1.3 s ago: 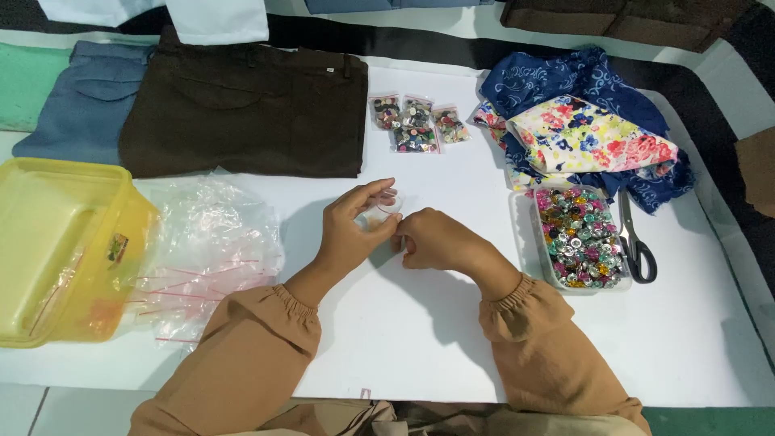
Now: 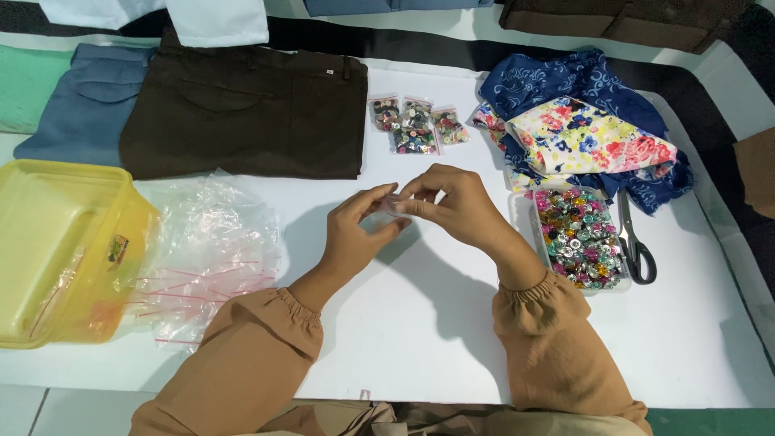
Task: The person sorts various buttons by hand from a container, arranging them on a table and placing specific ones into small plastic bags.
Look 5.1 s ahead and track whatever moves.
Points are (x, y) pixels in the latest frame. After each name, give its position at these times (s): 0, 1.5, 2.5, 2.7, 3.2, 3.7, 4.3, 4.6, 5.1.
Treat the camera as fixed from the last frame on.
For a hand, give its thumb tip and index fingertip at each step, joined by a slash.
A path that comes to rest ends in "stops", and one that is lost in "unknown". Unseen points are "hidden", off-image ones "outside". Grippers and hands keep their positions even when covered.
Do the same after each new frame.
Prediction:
small zip bag with orange buttons: (387, 210) (203, 273) hidden hidden hidden hidden hidden hidden hidden
left hand: (404, 222)/(395, 188) (150, 238)/(160, 228) (93, 257)/(93, 251) (81, 271)/(83, 262) (168, 192)/(167, 173) (497, 224)/(504, 214) (557, 258)/(565, 243) (565, 267)/(573, 251) (564, 266)/(569, 255)
right hand: (397, 206)/(400, 196) (199, 269)/(208, 253) (152, 224)/(142, 223) (118, 213)/(122, 217) (245, 209)/(241, 203) (547, 215)/(542, 200) (608, 262)/(606, 242) (594, 264)/(592, 249) (585, 262)/(585, 248)

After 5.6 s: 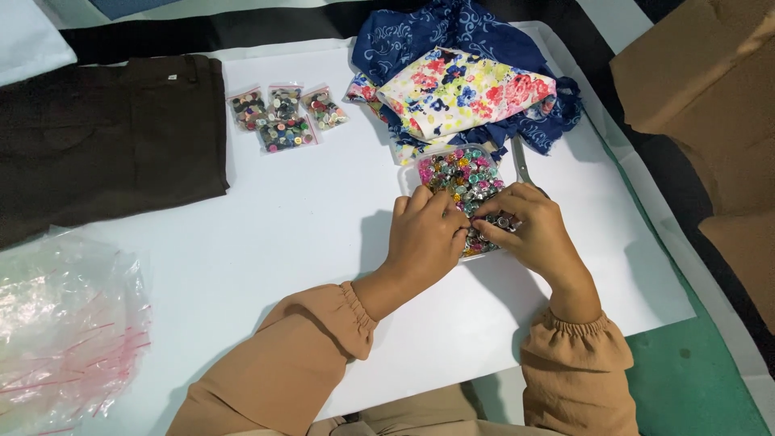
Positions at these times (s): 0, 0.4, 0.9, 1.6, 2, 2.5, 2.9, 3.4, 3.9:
left hand: (460, 231)/(463, 225) (459, 229)/(458, 224) (455, 234)/(456, 240) (272, 246)/(266, 246) (276, 244)/(272, 239) (272, 243)/(268, 222) (383, 206)/(390, 193) (420, 185)/(418, 169) (421, 184)/(421, 176)
right hand: (475, 224)/(477, 211) (473, 219)/(478, 209) (467, 213)/(472, 206) (283, 230)/(287, 222) (292, 238)/(291, 229) (298, 231)/(289, 217) (428, 168)/(419, 153) (433, 171)/(430, 160) (434, 176)/(433, 169)

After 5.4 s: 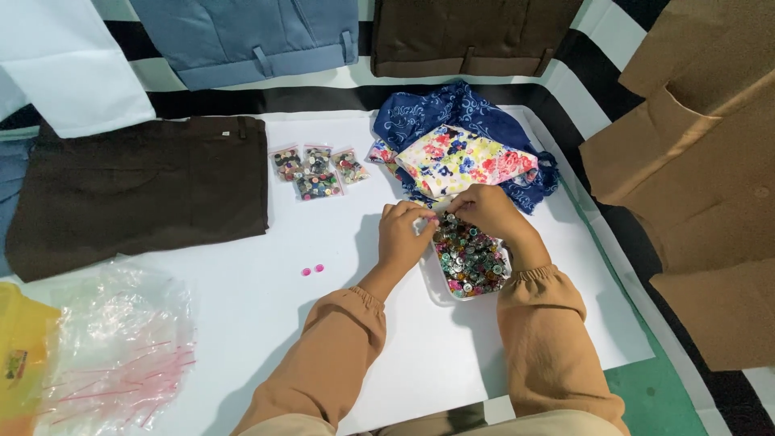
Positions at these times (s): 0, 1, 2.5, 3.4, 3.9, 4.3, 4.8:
pink button: (434, 222) (427, 216) (304, 273) stops
left hand: (432, 222)/(432, 218) (427, 220)/(426, 215) (302, 281)/(301, 271) (418, 257)/(421, 246) (466, 230)/(461, 222) stops
right hand: (457, 214)/(448, 212) (437, 221)/(434, 216) (325, 273)/(326, 268) (464, 227)/(460, 218) (483, 220)/(478, 210) (479, 226)/(473, 216) (477, 228)/(474, 216)

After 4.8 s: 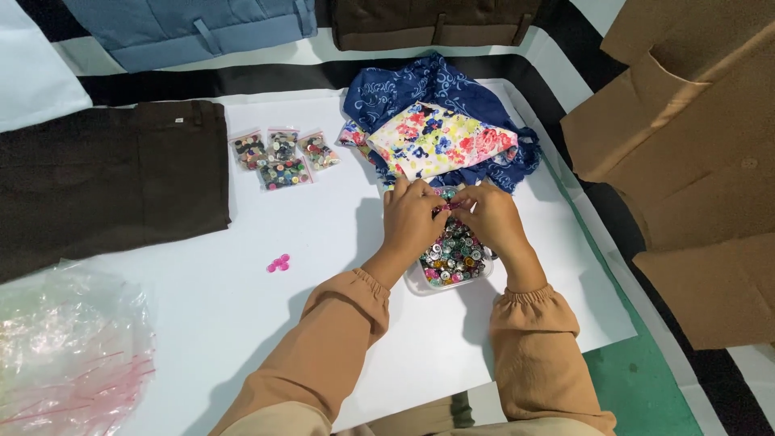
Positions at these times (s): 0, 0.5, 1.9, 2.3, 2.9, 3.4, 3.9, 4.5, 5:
pink button: (444, 208) (389, 228) (269, 277) (275, 277) stops
pink button: hidden (430, 198) (285, 273) stops
left hand: (444, 211)/(441, 206) (392, 230)/(384, 228) (266, 285)/(263, 279) (268, 279)/(264, 281) (393, 282)/(394, 278) (429, 282)/(426, 273) (424, 276)/(423, 275) stops
right hand: (455, 214)/(451, 202) (431, 206)/(436, 195) (294, 279)/(294, 270) (299, 279)/(299, 271) (440, 264)/(439, 253) (456, 280)/(454, 273) stops

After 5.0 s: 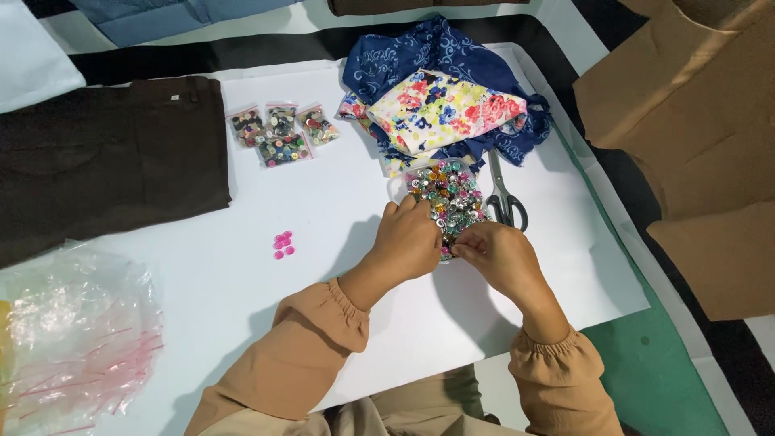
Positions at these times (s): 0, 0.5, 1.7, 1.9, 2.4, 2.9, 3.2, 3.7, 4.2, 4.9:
left hand: (430, 245)/(429, 249) (428, 240)/(428, 237) (278, 267)/(279, 262) (276, 266)/(274, 264) (275, 270)/(271, 266) (106, 337)/(108, 324) (51, 374)/(49, 339) (69, 366)/(67, 343) (61, 356)/(63, 350) (184, 240)/(183, 234)
right hand: (460, 254)/(458, 245) (460, 248)/(459, 239) (300, 259)/(297, 254) (302, 260)/(298, 253) (300, 263)/(293, 245) (186, 319)/(161, 319) (106, 351)/(83, 345) (100, 361)/(102, 349) (103, 351)/(105, 343) (197, 218)/(190, 222)

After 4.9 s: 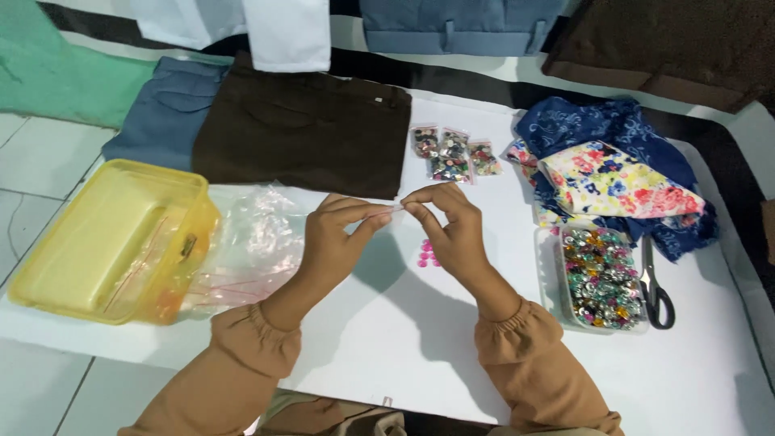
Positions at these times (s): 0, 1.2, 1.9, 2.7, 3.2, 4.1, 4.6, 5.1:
small clear zip bag: (395, 213) (410, 229) (407, 224) (405, 226) (407, 228) (402, 229) (406, 231) (412, 238)
pink button: (437, 263) (437, 263) (437, 263) (437, 263) (437, 263) (436, 261) (428, 248) hidden
left hand: (387, 215)/(390, 211) (417, 239)/(421, 207) (419, 231)/(407, 206) (420, 234)/(410, 208) (424, 239)/(411, 211) (421, 236)/(412, 207) (425, 239)/(416, 210) (434, 252)/(425, 222)
right hand: (409, 202)/(404, 203) (416, 232)/(417, 223) (437, 246)/(423, 231) (435, 244)/(426, 232) (417, 227)/(415, 208) (431, 266)/(424, 259) (435, 253)/(429, 238) (427, 237)/(424, 224)

